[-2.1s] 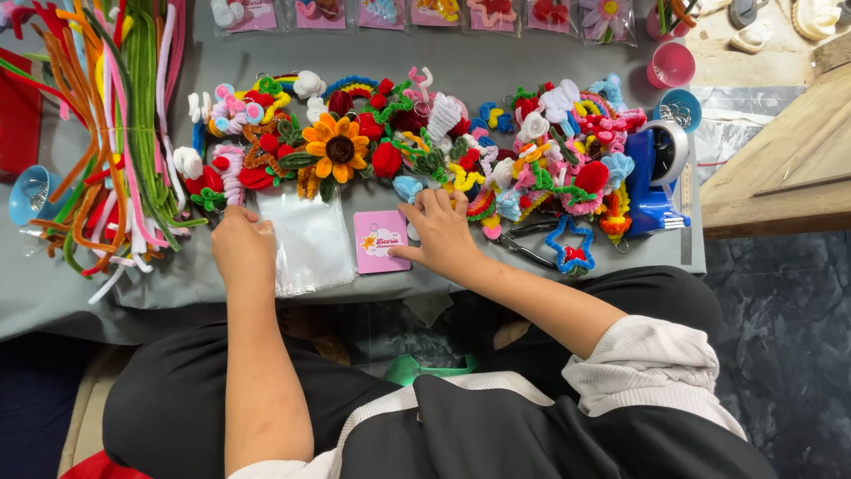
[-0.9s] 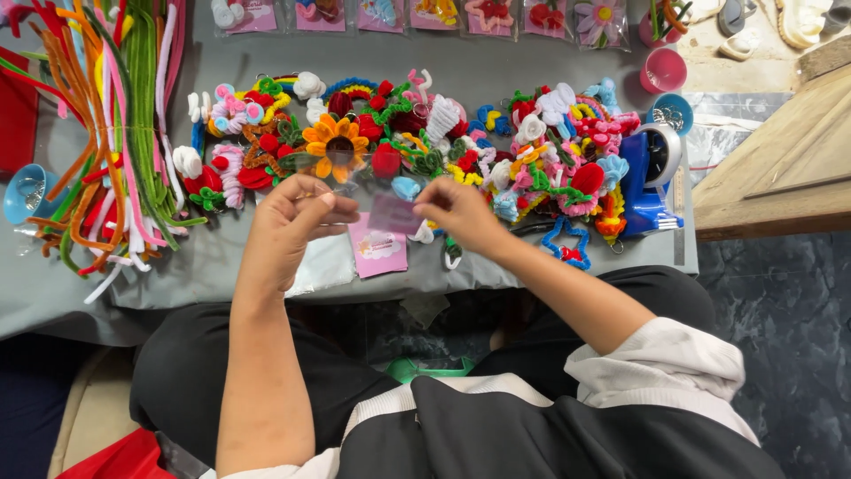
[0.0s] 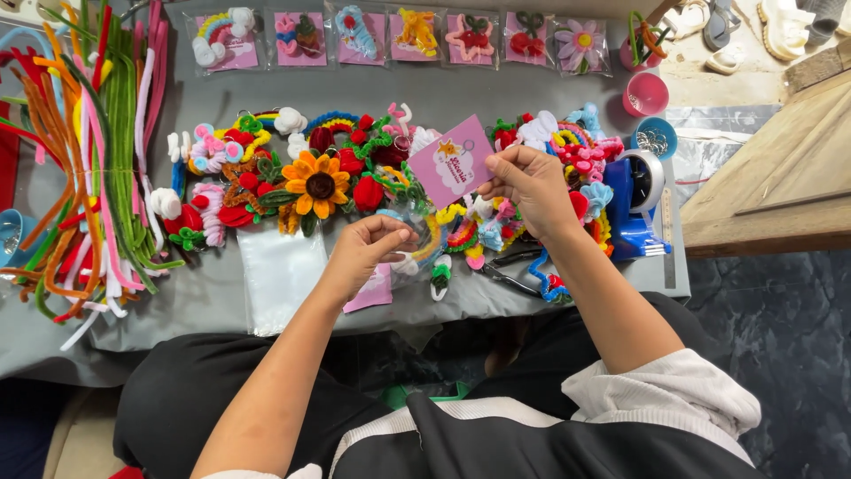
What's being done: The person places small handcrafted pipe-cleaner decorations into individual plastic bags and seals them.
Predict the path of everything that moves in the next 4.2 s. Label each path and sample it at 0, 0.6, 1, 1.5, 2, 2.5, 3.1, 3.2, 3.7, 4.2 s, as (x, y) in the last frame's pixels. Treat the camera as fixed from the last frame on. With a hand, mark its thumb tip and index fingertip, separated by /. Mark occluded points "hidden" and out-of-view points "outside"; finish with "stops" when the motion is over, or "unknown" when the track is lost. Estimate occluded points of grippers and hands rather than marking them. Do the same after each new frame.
clear plastic bag: (415, 253) (418, 266) (417, 266) (423, 275) (428, 279) (428, 278) (427, 277) (427, 277) (398, 237) (402, 234)
pink logo card: (453, 161) (452, 190) (454, 186) (438, 230) (433, 250) (432, 256) (427, 278) (427, 278) (397, 249) (401, 248)
left hand: (407, 233)/(409, 231) (411, 235)/(413, 235) (411, 234)/(412, 234) (418, 242)/(422, 245) (424, 262)/(426, 253) (423, 267)/(424, 259) (424, 269)/(426, 259) (424, 268)/(425, 258) (395, 239)/(395, 228) (399, 240)/(400, 227)
right hand: (490, 159)/(489, 165) (484, 174)/(481, 172) (487, 173)/(483, 170) (463, 214)/(459, 212) (457, 222)/(451, 217) (458, 237)/(445, 224) (453, 254)/(439, 246) (453, 253)/(438, 247) (471, 162)/(470, 148) (449, 167)/(460, 138)

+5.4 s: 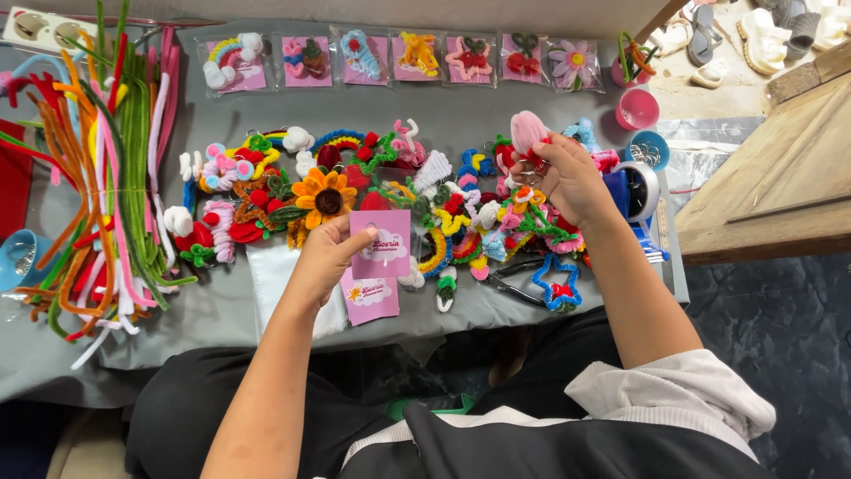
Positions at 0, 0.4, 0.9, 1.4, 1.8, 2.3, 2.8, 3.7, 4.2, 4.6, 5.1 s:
clear plastic bag: (380, 233) (379, 227) (398, 230) (405, 237) (405, 226) (408, 224) (416, 240) (417, 241) (417, 254) stops
pink logo card: (380, 243) (380, 239) (400, 242) (406, 255) (404, 242) (405, 240) (414, 257) (414, 257) (413, 266) stops
pink pipe-cleaner decoration with red bow: (529, 134) (491, 169) (442, 212) (417, 234) (416, 232) (419, 235) (415, 232) (427, 216) (478, 169) (468, 191) (470, 198)
left hand: (377, 234)/(376, 222) (373, 234)/(374, 218) (389, 238)/(405, 228) (417, 248)/(416, 236) (412, 249)/(412, 231) (416, 252)/(417, 231) (406, 240)/(417, 247) (417, 247)/(410, 258) (397, 247)/(381, 195) (402, 252)/(396, 210) (402, 253)/(399, 214)
right hand: (536, 144)/(528, 135) (506, 170)/(498, 153) (452, 219)/(447, 199) (441, 235)/(433, 217) (451, 223)/(442, 212) (445, 218)/(442, 220) (444, 244)/(439, 203) (449, 208)/(445, 205) (506, 156)/(503, 154) (494, 174)/(492, 174) (493, 183)/(490, 180)

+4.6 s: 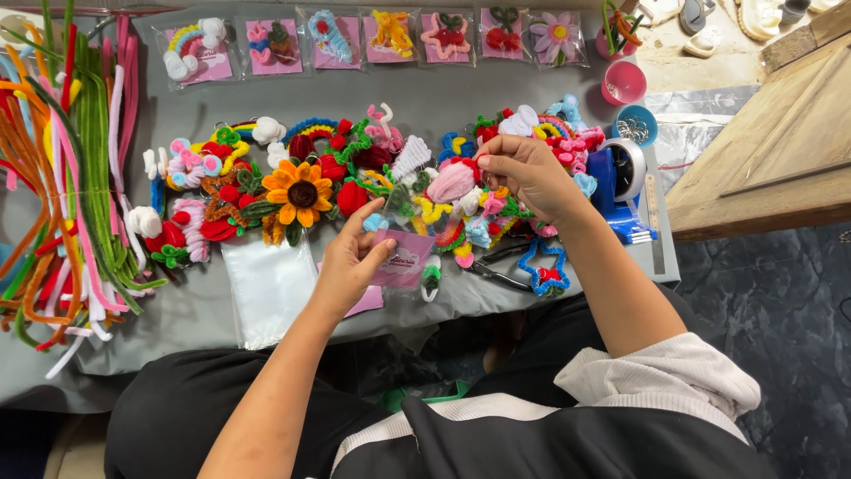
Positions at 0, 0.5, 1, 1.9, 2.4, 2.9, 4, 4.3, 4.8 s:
clear plastic bag: (404, 242) (402, 245) (410, 260) (403, 279) (399, 282) (393, 284) (384, 239) (392, 247) (394, 251)
pink logo card: (400, 258) (398, 261) (406, 274) (395, 288) (390, 293) (386, 291) (371, 251) (385, 253) (384, 256)
pink pipe-cleaner decoration with red bow: (453, 180) (456, 186) (434, 213) (417, 262) (416, 265) (407, 279) (383, 245) (393, 253) (396, 257)
left hand: (388, 245)/(381, 203) (388, 247)/(383, 207) (400, 255)/(402, 225) (387, 240)/(404, 256) (384, 240)/(406, 242) (381, 238)/(402, 236) (324, 238)/(353, 233) (337, 240)/(372, 234) (342, 241)/(369, 236)
right hand: (480, 161)/(478, 161) (480, 170)/(476, 167) (454, 194)/(451, 191) (430, 242)/(426, 236) (438, 249)/(433, 241) (430, 261)/(424, 254) (443, 206)/(429, 216) (432, 224)/(423, 225) (422, 266)/(419, 248)

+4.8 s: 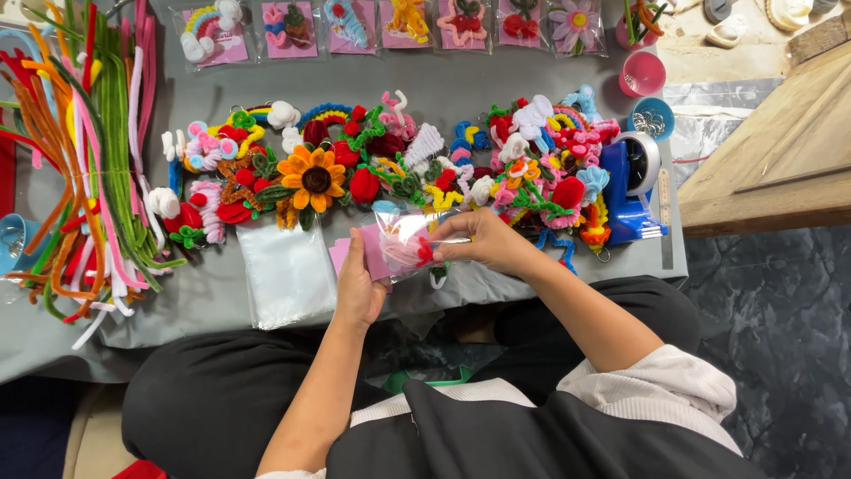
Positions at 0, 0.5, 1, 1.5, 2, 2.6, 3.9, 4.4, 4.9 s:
clear plastic bag: (404, 245) (408, 246) (401, 216) (404, 216) (415, 244) (409, 245) (413, 228) (418, 246) (412, 249)
pink logo card: (394, 249) (401, 246) (388, 221) (390, 226) (410, 252) (404, 248) (405, 236) (416, 252) (409, 256)
pink pipe-cleaner decoration with red bow: (406, 250) (405, 244) (392, 221) (391, 213) (410, 242) (410, 253) (410, 241) (416, 252) (409, 255)
left hand: (352, 232)/(379, 228) (365, 233)/(394, 227) (371, 224)/(378, 218) (386, 230)/(385, 214) (391, 228)/(395, 215) (385, 220)/(395, 221) (375, 208)/(383, 210) (414, 232)/(412, 214) (395, 220)/(402, 222)
right hand: (432, 261)/(430, 243) (431, 239)/(429, 230) (412, 248)/(421, 236) (434, 225)/(435, 215) (440, 243)/(439, 238) (433, 237)/(425, 234) (457, 182)/(447, 203) (447, 233)/(448, 228) (451, 253)/(443, 239)

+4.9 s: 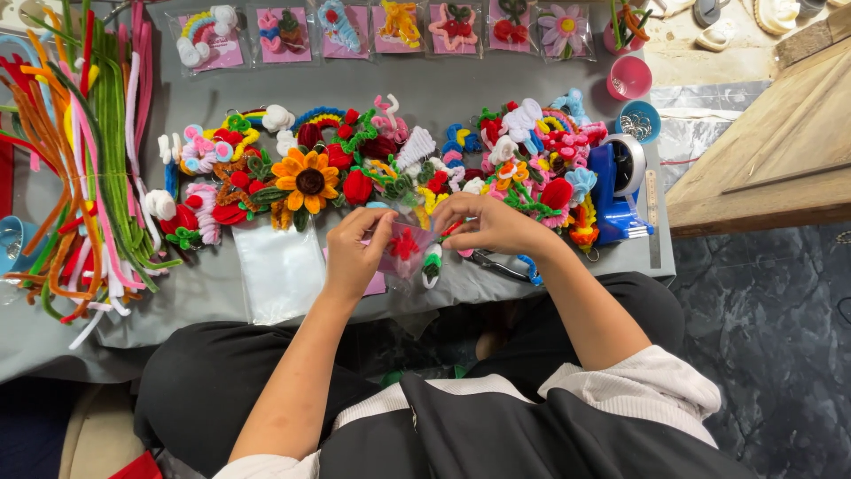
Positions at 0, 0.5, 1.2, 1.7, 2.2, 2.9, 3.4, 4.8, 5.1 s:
clear plastic bag: (407, 243) (401, 238) (408, 258) (404, 264) (404, 258) (397, 267) (400, 271) (403, 257) (399, 252)
pink logo card: (404, 250) (398, 246) (405, 264) (400, 269) (403, 258) (396, 267) (397, 272) (402, 257) (398, 252)
pink pipe-cleaner decoration with red bow: (404, 249) (403, 244) (409, 264) (403, 272) (403, 265) (397, 273) (401, 277) (403, 262) (401, 256)
left hand: (389, 215)/(397, 216) (375, 206)/(388, 214) (398, 224)/(405, 232) (395, 225)/(402, 232) (394, 220)/(401, 225) (395, 218)/(402, 228) (393, 225)/(400, 235) (398, 214)/(400, 223) (392, 211)/(391, 218)
right hand: (445, 247)/(438, 233) (437, 229)/(439, 221) (427, 251)/(426, 244) (428, 263)/(428, 268) (427, 250)/(426, 252) (414, 260)/(406, 250) (416, 269)/(417, 259) (422, 245)/(428, 249) (422, 242)/(428, 253)

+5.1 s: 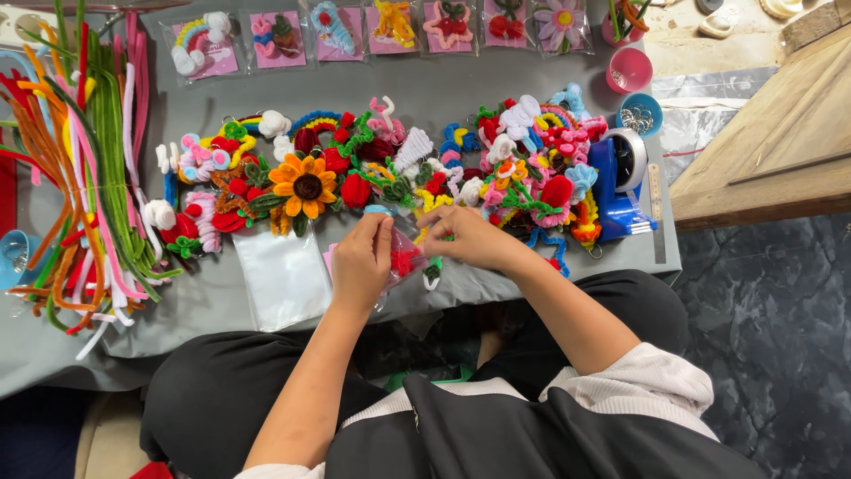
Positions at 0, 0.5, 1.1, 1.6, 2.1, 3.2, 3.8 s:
clear plastic bag: (399, 259) (399, 244) (401, 228) (397, 220) stops
pink logo card: (398, 259) (393, 252) (397, 238) (394, 230) (393, 225) (395, 224) (391, 217)
pink pipe-cleaner decoration with red bow: (400, 263) (396, 256) (411, 242) (402, 235) (401, 229) (414, 224) (406, 221)
left hand: (390, 218)/(389, 225) (383, 202)/(387, 215) (367, 200)/(381, 210) (363, 197)/(377, 206) (361, 198)/(372, 208) (376, 200)/(376, 195) (366, 196)/(368, 189)
right hand: (422, 248)/(428, 259) (422, 266)/(419, 254) (436, 218)/(440, 200) (434, 204)/(451, 181) (436, 205)/(430, 197) (438, 196)/(436, 204) (456, 200)/(451, 198)

